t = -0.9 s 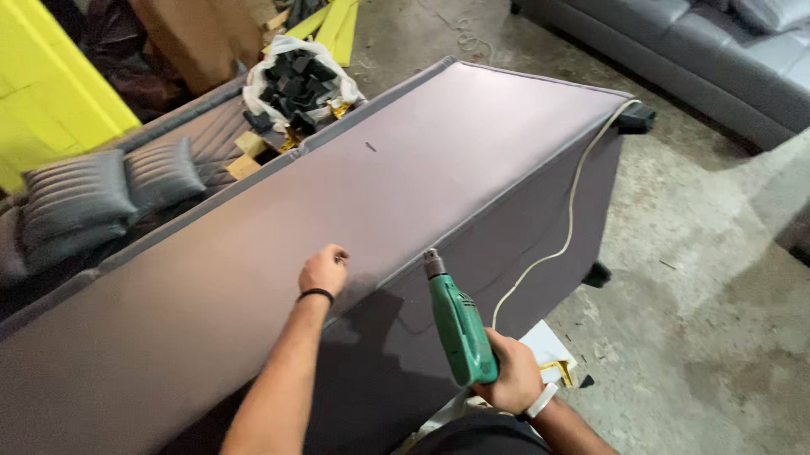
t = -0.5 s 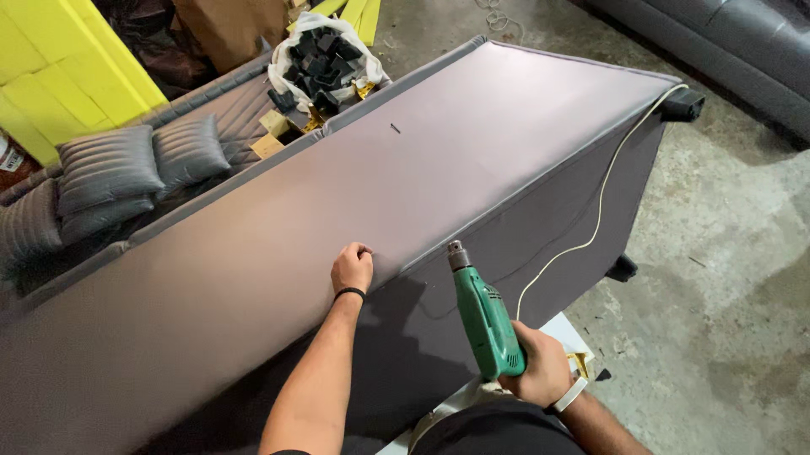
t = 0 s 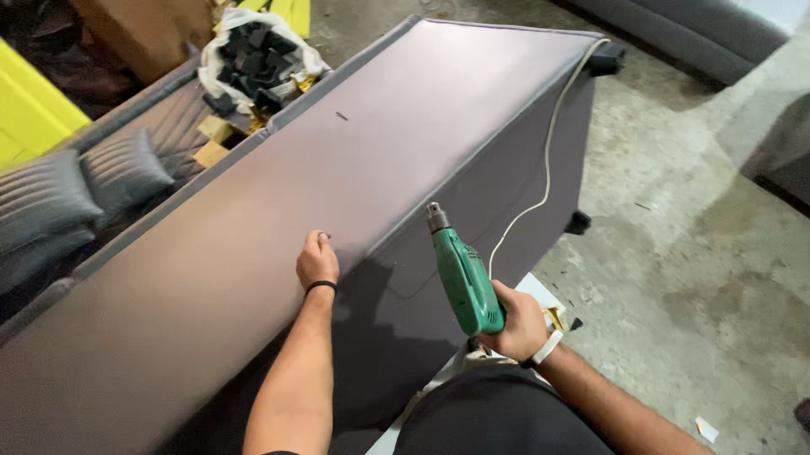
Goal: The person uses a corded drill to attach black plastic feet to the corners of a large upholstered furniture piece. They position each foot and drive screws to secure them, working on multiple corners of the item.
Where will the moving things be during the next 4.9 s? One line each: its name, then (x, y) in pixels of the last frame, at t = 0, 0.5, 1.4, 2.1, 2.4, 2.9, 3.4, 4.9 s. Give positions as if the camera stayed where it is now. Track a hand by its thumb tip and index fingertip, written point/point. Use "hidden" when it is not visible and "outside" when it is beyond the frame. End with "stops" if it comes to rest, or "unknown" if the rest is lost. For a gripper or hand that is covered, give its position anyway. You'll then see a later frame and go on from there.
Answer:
green corded drill: (464, 276) (549, 289) outside outside outside outside outside outside
white power cord: (547, 190) (547, 190) outside outside outside outside outside outside
left hand: (324, 235)/(328, 236) (330, 227)/(333, 230) (679, 306)/(679, 321) (666, 173)/(666, 164) (799, 169)/(798, 170) (766, 116)/(757, 120) outside outside
right hand: (479, 332)/(477, 292) (536, 350)/(548, 307) outside outside outside outside outside outside

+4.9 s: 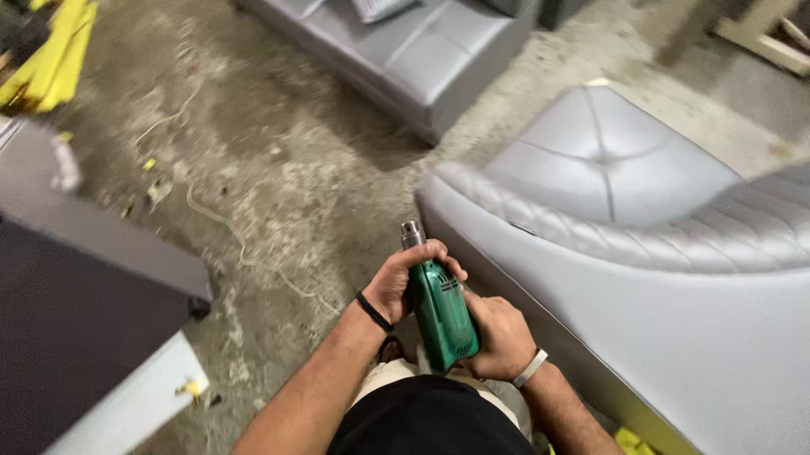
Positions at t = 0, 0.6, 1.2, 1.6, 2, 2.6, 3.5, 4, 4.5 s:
green corded drill: (439, 307) (324, 336) (301, 324) (284, 282) (286, 282) (276, 292) (229, 321) (222, 276) (208, 225)
left hand: (434, 246)/(440, 256) (280, 284)/(299, 279) (291, 312)/(290, 309) (237, 233)/(243, 237) (244, 227)/(249, 239) (236, 245)/(246, 248) (183, 279)/(190, 285) (172, 236)/(177, 243) (157, 189)/(161, 193)
right hand: (454, 353)/(453, 293) (365, 359)/(345, 307) (327, 318)/(317, 289) (333, 298)/(308, 262) (328, 305)/(303, 268) (316, 309)/(289, 260) (273, 333)/(246, 301) (262, 289)/(236, 264) (249, 235)/(219, 211)

